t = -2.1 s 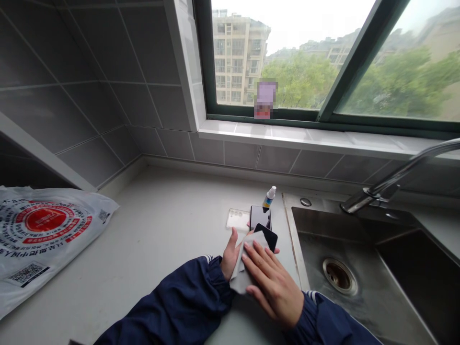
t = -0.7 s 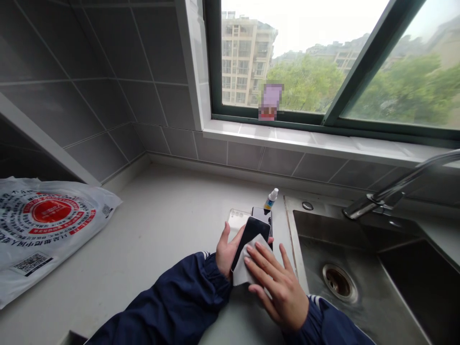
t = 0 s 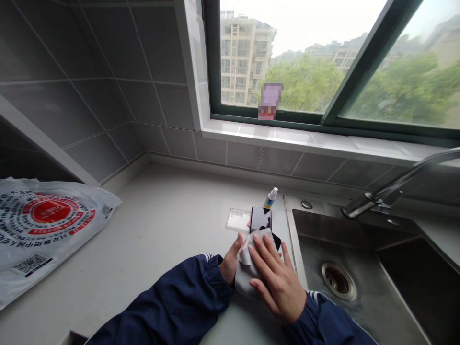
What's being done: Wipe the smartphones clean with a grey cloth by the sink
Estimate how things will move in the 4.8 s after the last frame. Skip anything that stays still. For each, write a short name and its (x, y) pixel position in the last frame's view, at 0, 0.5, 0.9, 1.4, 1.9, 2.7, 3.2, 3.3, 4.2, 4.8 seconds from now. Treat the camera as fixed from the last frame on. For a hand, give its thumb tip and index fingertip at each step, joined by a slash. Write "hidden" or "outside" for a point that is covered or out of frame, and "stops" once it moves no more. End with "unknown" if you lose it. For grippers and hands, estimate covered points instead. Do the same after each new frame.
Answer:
grey cleaning cloth: (252, 263) (252, 264) (255, 258) (248, 265) (259, 257) (260, 254) (246, 267) (251, 263) (244, 268) (245, 265)
smartphone with pale pink edges: (257, 257) (258, 262) (253, 269) (246, 241) (249, 249) (251, 258) (252, 246) stops
left hand: (243, 233)/(266, 231) (243, 233)/(269, 236) (245, 235)/(270, 234) (226, 219)/(252, 216) (237, 225)/(258, 220) (243, 229)/(263, 224) (237, 226)/(258, 221) (238, 226)/(259, 222) (235, 223)/(257, 222) (236, 223)/(259, 221)
right hand: (254, 278)/(251, 249) (258, 269)/(255, 242) (264, 262)/(265, 236) (257, 277)/(245, 265) (271, 258)/(268, 235) (271, 254)/(270, 231) (257, 280)/(246, 259) (263, 269)/(254, 247) (252, 284)/(242, 263) (256, 279)/(245, 258)

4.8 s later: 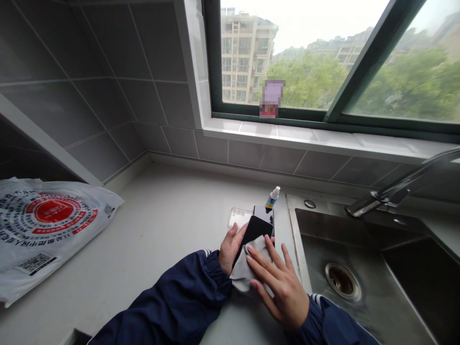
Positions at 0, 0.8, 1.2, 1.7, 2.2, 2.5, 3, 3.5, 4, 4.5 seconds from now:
grey cleaning cloth: (247, 265) (261, 253) (250, 267) (245, 264) (260, 256) (254, 265) (251, 265) (256, 270) stops
smartphone with pale pink edges: (252, 243) (251, 264) (256, 250) (251, 243) (250, 262) (251, 253) (249, 241) (238, 228) (237, 225) (239, 221)
left hand: (238, 222)/(262, 221) (246, 229)/(268, 228) (241, 227)/(263, 223) (235, 221)/(261, 220) (245, 228)/(265, 224) (244, 228)/(266, 225) (237, 220)/(257, 217) (231, 211)/(246, 215) (237, 214)/(233, 205) (239, 222)/(229, 204)
right hand: (258, 279)/(247, 258) (274, 255)/(275, 231) (258, 275)/(253, 249) (256, 279)/(244, 262) (272, 257)/(271, 233) (264, 266)/(260, 242) (267, 272)/(254, 263) (272, 272)/(261, 265) stops

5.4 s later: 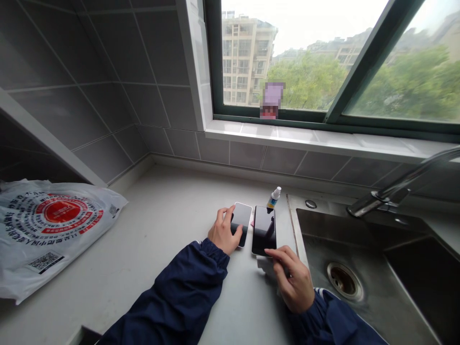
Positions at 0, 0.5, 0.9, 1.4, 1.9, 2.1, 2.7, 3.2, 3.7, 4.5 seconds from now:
grey cleaning cloth: (267, 268) (269, 269) (270, 270) (271, 269) (274, 266) (272, 269) (274, 268) (276, 267) (269, 279) (278, 258)
large black smartphone: (264, 230) (264, 230) (264, 230) (264, 231) (265, 229) (265, 229) (265, 229) (268, 226) (255, 242) (266, 261)
left hand: (240, 225)/(235, 207) (243, 229)/(241, 214) (247, 234)/(250, 220) (247, 235)/(250, 224) (253, 242)/(255, 227) (253, 242)/(255, 227) (252, 240)/(252, 223) (251, 231)/(242, 208) (240, 226)/(269, 232) (255, 237)/(281, 252)
right hand: (277, 260)/(266, 253) (273, 254)/(271, 238) (267, 257)/(268, 238) (269, 255)/(271, 236) (272, 251)/(277, 232) (271, 250)/(274, 232) (272, 248)/(269, 243) (278, 248)/(273, 243) (269, 258)/(272, 254) (278, 248)/(289, 253)

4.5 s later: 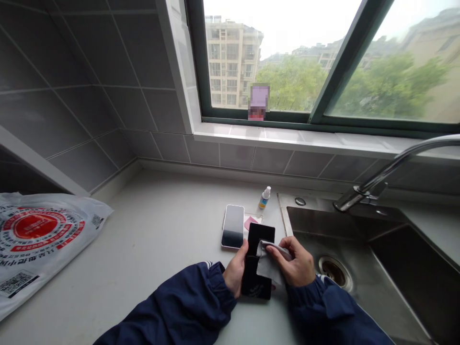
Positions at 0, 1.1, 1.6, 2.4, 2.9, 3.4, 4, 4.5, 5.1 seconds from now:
grey cleaning cloth: (270, 258) (261, 250) (257, 253) (258, 244) (263, 240) (257, 248) (251, 268) (258, 249) (258, 249)
large black smartphone: (258, 262) (256, 260) (254, 260) (254, 261) (257, 272) (254, 266) (253, 257) (255, 268) (255, 268)
left hand: (247, 239)/(272, 251) (246, 235)/(259, 247) (254, 244)/(261, 247) (253, 251)/(263, 247) (251, 241)/(267, 234) (241, 235)/(270, 247) (237, 231)/(262, 243) (245, 235)/(267, 234) (243, 234)/(267, 236)
right hand: (270, 247)/(280, 251) (265, 263)/(257, 258) (265, 277)/(252, 265) (255, 269)/(254, 241) (257, 264)/(260, 234) (250, 284)/(240, 260) (260, 278)/(250, 269) (256, 267)/(254, 239) (256, 269)/(253, 240)

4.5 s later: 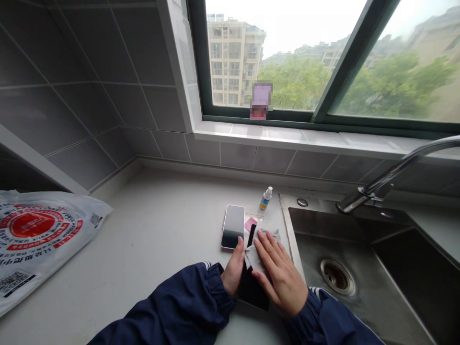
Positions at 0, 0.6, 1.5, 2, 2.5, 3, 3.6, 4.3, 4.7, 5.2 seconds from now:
grey cleaning cloth: (259, 251) (259, 251) (252, 269) (252, 267) (257, 273) (260, 263) (254, 260) (246, 282) (243, 282) (247, 277)
large black smartphone: (256, 270) (256, 270) (259, 263) (259, 263) (251, 259) (252, 262) (258, 271) (254, 262) (254, 263) (259, 265)
left hand: (245, 236)/(269, 235) (243, 235)/(268, 237) (236, 235)/(271, 246) (236, 235)/(271, 243) (231, 231)/(271, 245) (236, 232)/(268, 238) (238, 237)/(271, 244) (233, 233)/(278, 262) (232, 233)/(278, 262) (236, 235)/(275, 254)
right hand: (257, 269)/(255, 240) (257, 271)/(254, 241) (253, 297)/(241, 270) (252, 296)/(244, 261) (262, 298)/(248, 287) (266, 279)/(255, 261) (254, 283)/(248, 251) (246, 316)/(236, 282) (247, 328)/(233, 299) (253, 293)/(242, 271)

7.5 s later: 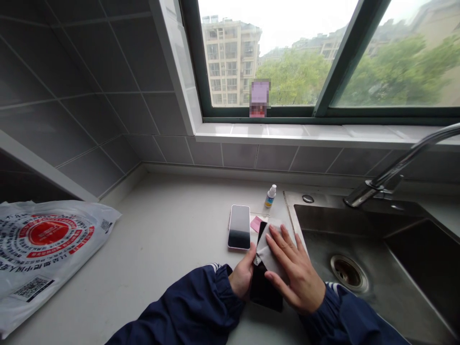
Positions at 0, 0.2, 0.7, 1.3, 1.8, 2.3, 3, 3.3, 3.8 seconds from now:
grey cleaning cloth: (268, 249) (262, 259) (259, 269) (266, 249) (261, 281) (269, 251) (264, 264) (263, 267) (269, 252)
large black smartphone: (268, 267) (267, 261) (266, 261) (265, 270) (262, 260) (268, 278) (269, 266) (266, 265) (266, 274)
left hand: (257, 242)/(281, 240) (254, 241)/(278, 242) (244, 235)/(282, 247) (251, 238)/(279, 238) (240, 234)/(277, 250) (251, 244)/(276, 241) (246, 236)/(279, 244) (245, 236)/(280, 247) (251, 237)/(281, 240)
right hand: (269, 270)/(268, 237) (262, 284)/(257, 249) (263, 291)/(251, 269) (272, 264)/(267, 239) (263, 306)/(247, 287) (270, 270)/(264, 243) (261, 286)/(251, 261) (259, 294)/(249, 269) (271, 264)/(265, 239)

